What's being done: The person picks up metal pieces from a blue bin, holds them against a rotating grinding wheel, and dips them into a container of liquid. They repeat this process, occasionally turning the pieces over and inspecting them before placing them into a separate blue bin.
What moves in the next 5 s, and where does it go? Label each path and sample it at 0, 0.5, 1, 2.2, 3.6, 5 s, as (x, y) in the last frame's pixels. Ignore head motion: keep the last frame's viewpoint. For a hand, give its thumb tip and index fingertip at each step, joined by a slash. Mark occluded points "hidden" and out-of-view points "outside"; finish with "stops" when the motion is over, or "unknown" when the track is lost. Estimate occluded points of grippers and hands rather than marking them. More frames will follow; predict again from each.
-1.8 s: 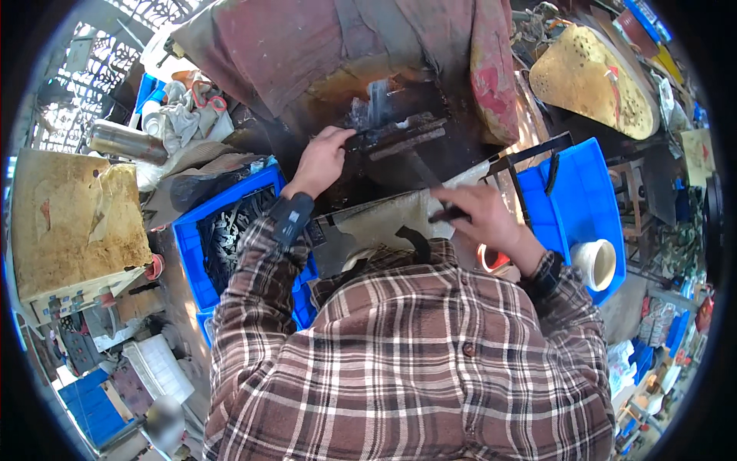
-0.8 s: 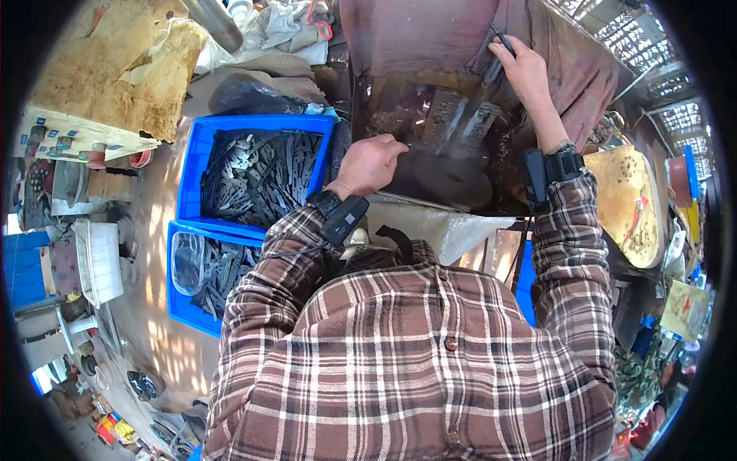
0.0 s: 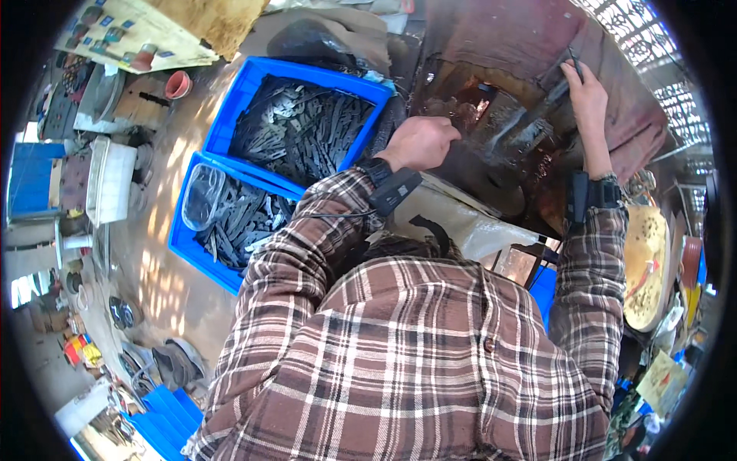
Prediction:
metal lever handle of the grinding fixture: (546, 103) (548, 104) (507, 206) (489, 209) stops
bunch of flat dark metal pieces: (576, 65) (570, 70) (487, 241) (539, 167) (533, 228) (540, 189)
left hand: (448, 140)/(454, 138) (453, 130)/(458, 126) (453, 129)/(456, 126) (343, 97)/(344, 94) (297, 112)/(302, 109) (486, 144)/(491, 151)
right hand: (565, 63)/(569, 61) (562, 68)/(568, 66) (482, 240)/(486, 230) (536, 168)/(526, 161) (531, 232)/(522, 223) (518, 180)/(521, 176)

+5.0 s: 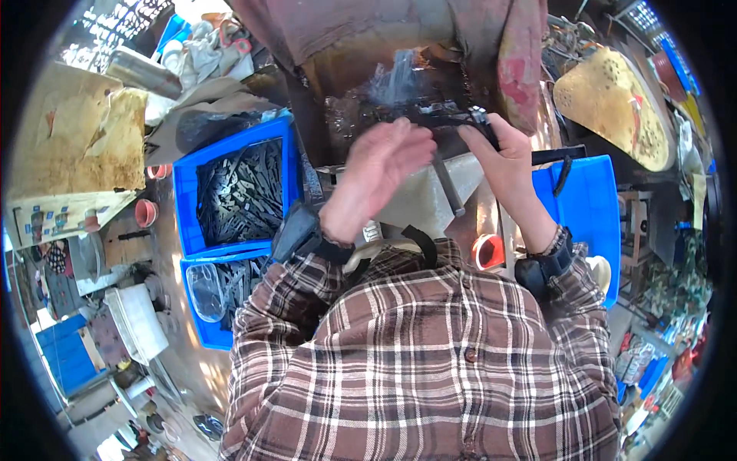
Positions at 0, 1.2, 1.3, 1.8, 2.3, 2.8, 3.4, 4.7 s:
metal lever handle of the grinding fixture: (447, 184) (445, 175) (444, 175) (442, 175) (441, 177) (409, 59) hidden (276, 27)
bunch of flat dark metal pieces: (486, 128) (451, 224) (450, 224) (451, 226) (451, 228) (446, 51) outside (551, 180)
flat dark metal blade: (420, 120) (409, 112) (407, 113) (408, 112) (408, 115) hidden hidden hidden
left hand: (408, 122)/(419, 123) (383, 113)/(396, 107) (381, 113)/(395, 106) (381, 113)/(399, 107) (379, 118)/(394, 112) (348, 134)/(355, 121) (343, 138)/(350, 130) (544, 170)/(536, 160)
right hand: (459, 134)/(460, 128) (455, 229)/(449, 201) (456, 231)/(449, 201) (453, 228)/(449, 202) (453, 234)/(449, 204) (431, 62)/(436, 45) outside (549, 178)/(546, 175)

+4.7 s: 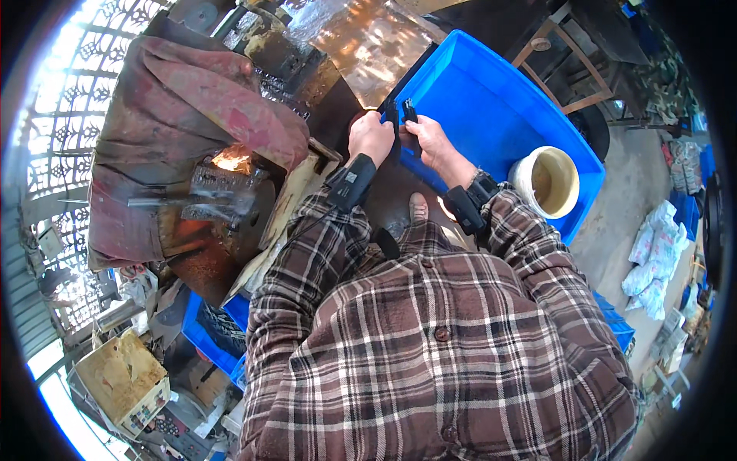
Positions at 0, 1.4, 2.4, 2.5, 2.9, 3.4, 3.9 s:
bunch of flat dark metal pieces: (409, 120) (408, 140) (407, 157) (409, 157) (452, 147) (468, 145) (441, 133)
left hand: (388, 123)/(378, 118) (397, 137)/(403, 131) (404, 155)/(405, 155) (409, 152)/(411, 152) (403, 138)/(406, 133) (427, 130)/(433, 131) (442, 122)/(443, 118)
right hand: (405, 121)/(400, 122) (411, 135)/(402, 132) (412, 180)/(413, 153) (417, 177)/(416, 156) (459, 159)/(464, 164) (482, 152)/(487, 155) (449, 148)/(452, 126)

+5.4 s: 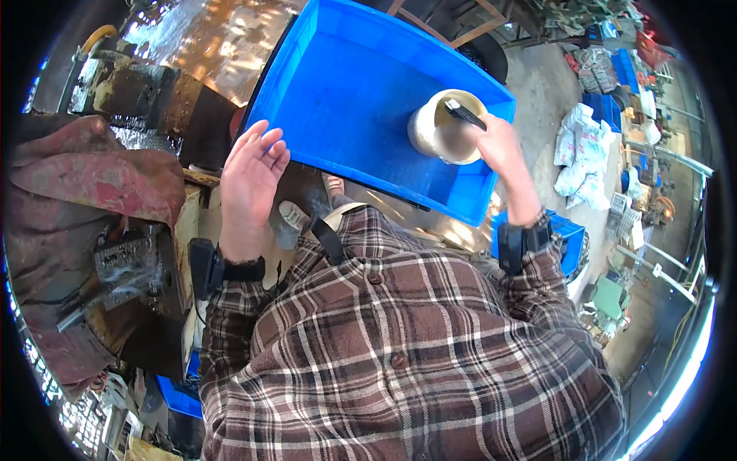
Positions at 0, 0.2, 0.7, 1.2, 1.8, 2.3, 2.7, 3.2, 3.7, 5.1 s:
bunch of flat dark metal pieces: (466, 115) (455, 128) (418, 70) (359, 43) (349, 46) (342, 50) (337, 51) (335, 56) (330, 59) hidden
left hand: (255, 140)/(265, 123) (246, 152)/(257, 131) (199, 200)/(207, 178) (189, 274)/(190, 256) (187, 270)/(187, 250) (187, 272)/(187, 253) (189, 276)/(189, 258) (189, 277)/(189, 259) (189, 285)/(188, 268) (168, 329)/(163, 319)
right hand: (461, 128)/(468, 128) (457, 134)/(464, 140) (414, 75)/(417, 86) (349, 48)/(359, 57) (336, 56)/(349, 59) (332, 52)/(338, 60) (326, 63)/(345, 57) (315, 75)/(334, 39) (332, 72)/(350, 48) (97, 86)/(99, 64)

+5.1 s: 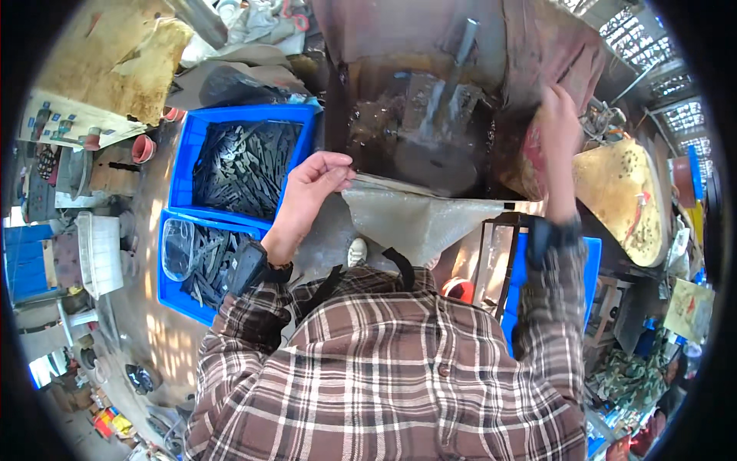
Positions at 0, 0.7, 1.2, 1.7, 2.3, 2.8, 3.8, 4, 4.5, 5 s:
metal lever handle of the grinding fixture: (463, 48) (500, 71) (464, 170) (428, 195) (438, 216) (438, 216) (438, 216) (438, 216) (438, 203) (436, 207)
flat dark metal blade: hidden hidden (428, 113) (409, 135) (465, 139) (476, 159) (499, 181) (493, 186) (451, 252) (435, 254)
flat dark metal blade: hidden hidden hidden hidden hidden hidden hidden hidden (269, 107) (412, 131)
left hand: (342, 171)/(348, 163) (372, 140)/(377, 133) (401, 112)/(408, 92) (379, 134)/(380, 134) (416, 181)/(415, 170) (274, 139)/(270, 136) (244, 141)/(245, 133) (244, 167)/(247, 161) (262, 126)/(276, 119) (394, 130)/(405, 130)
right hand: (548, 100)/(553, 91) (505, 29)/(527, 37) (462, 182)/(470, 175) (421, 241)/(421, 228) (448, 137)/(444, 135) (464, 174)/(458, 175) (485, 189)/(479, 186) (476, 199)/(471, 194) (432, 262)/(436, 233) (423, 262)/(426, 243)

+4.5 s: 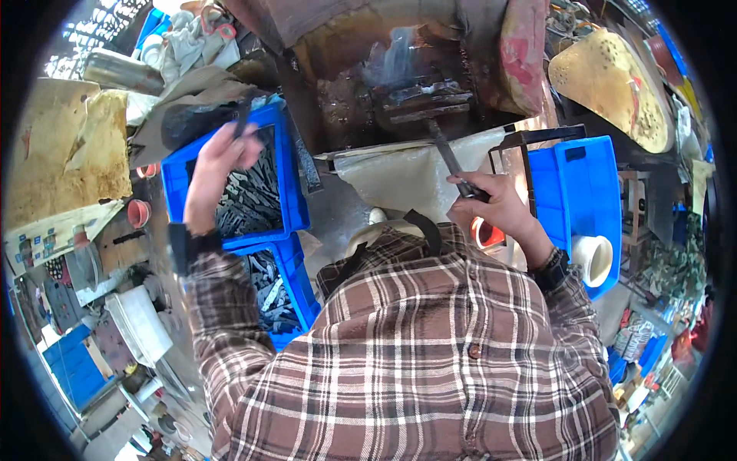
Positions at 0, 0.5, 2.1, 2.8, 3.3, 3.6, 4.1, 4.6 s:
metal lever handle of the grinding fixture: (446, 152) (446, 156) (458, 122) outside outside stops
flat dark metal blade: (473, 192) (459, 200) (483, 145) outside outside (547, 25) (515, 38) (508, 61)
flat dark metal blade: (242, 120) (391, 85) hidden hidden hidden hidden hidden hidden
left hand: (244, 141)/(254, 128) (373, 91)/(384, 87) (325, 96)/(337, 75) (238, 247)/(236, 240) (250, 230)/(249, 224) (247, 235)/(246, 233) (205, 227)/(211, 228) (244, 162)/(241, 162)
right hand: (459, 209)/(453, 180) (450, 212)/(446, 193) (472, 152)/(467, 121) outside outside (528, 23)/(523, 13) (511, 53)/(499, 47) (506, 76)/(499, 71)

